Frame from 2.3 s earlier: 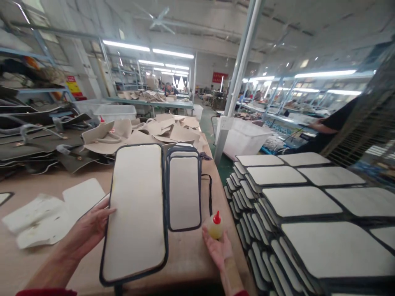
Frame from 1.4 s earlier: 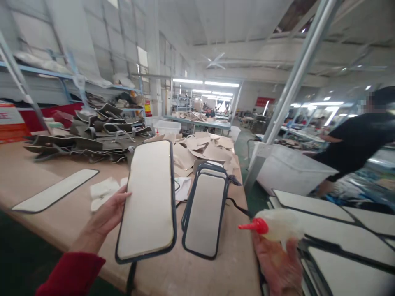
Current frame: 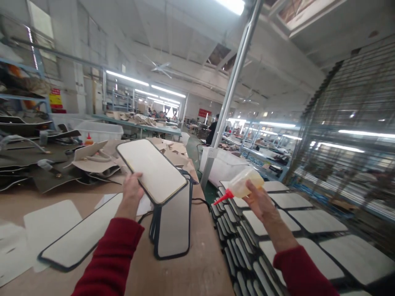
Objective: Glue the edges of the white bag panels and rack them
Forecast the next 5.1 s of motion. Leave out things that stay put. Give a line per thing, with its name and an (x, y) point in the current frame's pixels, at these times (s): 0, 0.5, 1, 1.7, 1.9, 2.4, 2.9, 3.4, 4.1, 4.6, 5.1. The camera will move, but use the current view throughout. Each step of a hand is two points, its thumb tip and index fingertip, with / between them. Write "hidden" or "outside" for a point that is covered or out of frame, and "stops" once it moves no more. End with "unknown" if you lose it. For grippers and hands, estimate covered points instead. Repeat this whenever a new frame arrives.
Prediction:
white bag panel with dark trim: (152, 170) (191, 201) (180, 249) (174, 251) (174, 250) (176, 247) (173, 230) (182, 233) (185, 236) (180, 239) (183, 237)
glue squeeze bottle with red nozzle: (243, 183) (287, 187) (265, 199) (252, 207) (253, 210) (251, 224) (246, 233) (235, 207) (231, 211) (233, 201) (229, 177)
left hand: (145, 174)/(140, 163) (179, 193)/(183, 181) (169, 228)/(168, 211) (163, 232)/(163, 216) (164, 229)/(165, 213) (161, 224)/(162, 210) (158, 220)/(161, 206) (171, 223)/(172, 206) (175, 222)/(173, 207) (174, 227)/(174, 212) (175, 225)/(177, 211)
right hand: (247, 180)/(246, 176) (297, 188)/(290, 176) (277, 200)/(265, 188) (259, 205)/(253, 198) (258, 209)/(254, 202) (254, 222)/(250, 213) (254, 232)/(247, 218) (238, 205)/(240, 197) (235, 209)/(234, 203) (235, 199)/(235, 189) (229, 184)/(233, 161)

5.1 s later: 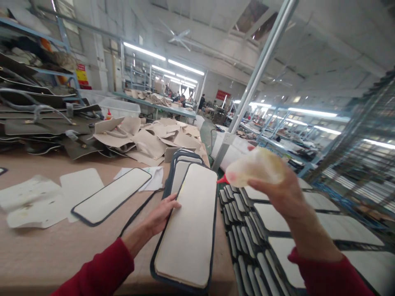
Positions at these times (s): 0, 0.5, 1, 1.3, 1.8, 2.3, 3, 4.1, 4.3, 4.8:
white bag panel with dark trim: (190, 220) (194, 219) (203, 222) (203, 221) (196, 223) (197, 220) (204, 217) (200, 226) (201, 227) (203, 229)
glue squeeze bottle with red nozzle: (253, 169) (251, 182) (264, 186) (265, 185) (249, 168) (259, 167) (265, 187) (260, 188) stops
left hand: (182, 207)/(185, 194) (186, 206)/(186, 191) (191, 209)/(194, 191) (191, 209)/(192, 191) (189, 209)/(189, 195) (190, 206)/(192, 192) (195, 204)/(198, 188) (192, 209)/(194, 195) (193, 210)/(195, 196) (195, 212)/(196, 197)
right hand: (252, 177)/(261, 149) (260, 180)/(260, 174) (269, 183)/(271, 179) (270, 182)/(271, 177) (251, 175)/(256, 148) (260, 169)/(262, 156) (270, 184)/(271, 178) (265, 189)/(268, 177) (262, 190)/(264, 181) (265, 191)/(267, 182)

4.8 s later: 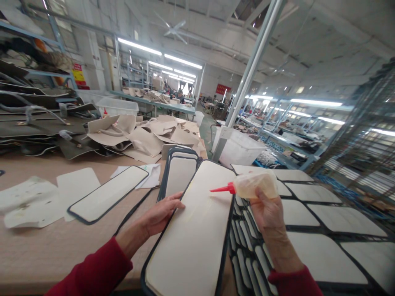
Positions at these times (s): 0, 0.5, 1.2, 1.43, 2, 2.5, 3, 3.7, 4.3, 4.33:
white bag panel with dark trim: (194, 225) (191, 223) (185, 216) (182, 212) (184, 222) (185, 227) (186, 230) stops
glue squeeze bottle with red nozzle: (253, 185) (251, 193) (241, 200) (243, 209) (261, 189) (242, 182) (243, 183) (247, 184) stops
left hand: (185, 208)/(189, 193) (181, 204)/(180, 189) (176, 200)/(181, 184) (172, 198)/(177, 184) (178, 207)/(181, 193) (179, 209)/(184, 195) (180, 211)/(186, 197) (181, 210)/(187, 194) stops
right hand: (257, 185)/(261, 176) (254, 196)/(257, 188) (244, 195)/(244, 194) (247, 205)/(247, 201) (261, 193)/(262, 178) (245, 184)/(246, 173) (248, 180)/(248, 176) (246, 184)/(249, 175) (251, 182)/(253, 174) (251, 182)/(254, 175)

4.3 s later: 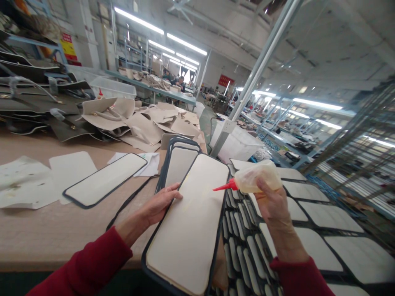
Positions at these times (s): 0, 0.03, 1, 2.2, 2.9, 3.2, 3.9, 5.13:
white bag panel with dark trim: (190, 220) (190, 221) (190, 214) (191, 210) (189, 208) (185, 206) (189, 195) (217, 213)
glue squeeze bottle with red nozzle: (255, 178) (255, 179) (254, 197) (234, 192) (252, 184) (251, 185) (250, 216) outside
left hand: (183, 199)/(189, 183) (184, 199)/(189, 183) (181, 193)/(184, 178) (184, 192)/(188, 175) (179, 188)/(182, 173) (178, 187)/(182, 172) (180, 185)/(184, 173) (211, 201)/(214, 187)
right hand: (259, 178)/(260, 170) (259, 178)/(260, 171) (257, 200)/(259, 191) (240, 190)/(241, 181) (254, 190)/(257, 182) (250, 193)/(248, 185) (258, 215)/(248, 208) outside/(283, 289)

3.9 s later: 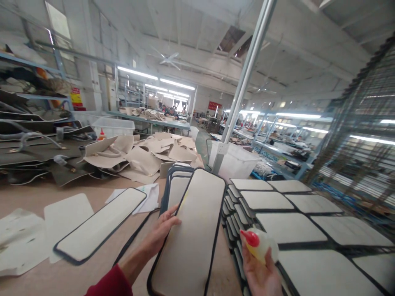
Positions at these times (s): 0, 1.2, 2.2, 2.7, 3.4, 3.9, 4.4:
white bag panel with dark trim: (191, 230) (225, 248) hidden hidden hidden hidden hidden
glue squeeze bottle with red nozzle: (260, 246) outside hidden hidden hidden hidden hidden
left hand: (181, 221)/(184, 204) (215, 234)/(217, 216) unknown
right hand: (269, 243)/(257, 235) outside unknown

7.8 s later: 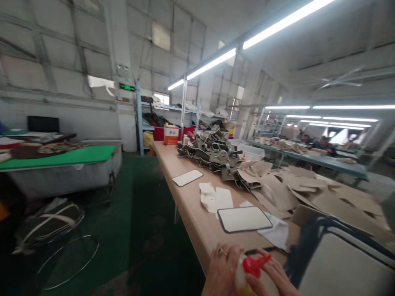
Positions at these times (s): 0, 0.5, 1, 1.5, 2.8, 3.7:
glue squeeze bottle with red nozzle: (249, 275) (178, 218) (147, 194) (148, 167) hidden hidden
left hand: (248, 290)/(244, 252) (182, 228)/(183, 211) (145, 199)/(157, 184) (156, 169)/(149, 164) unknown

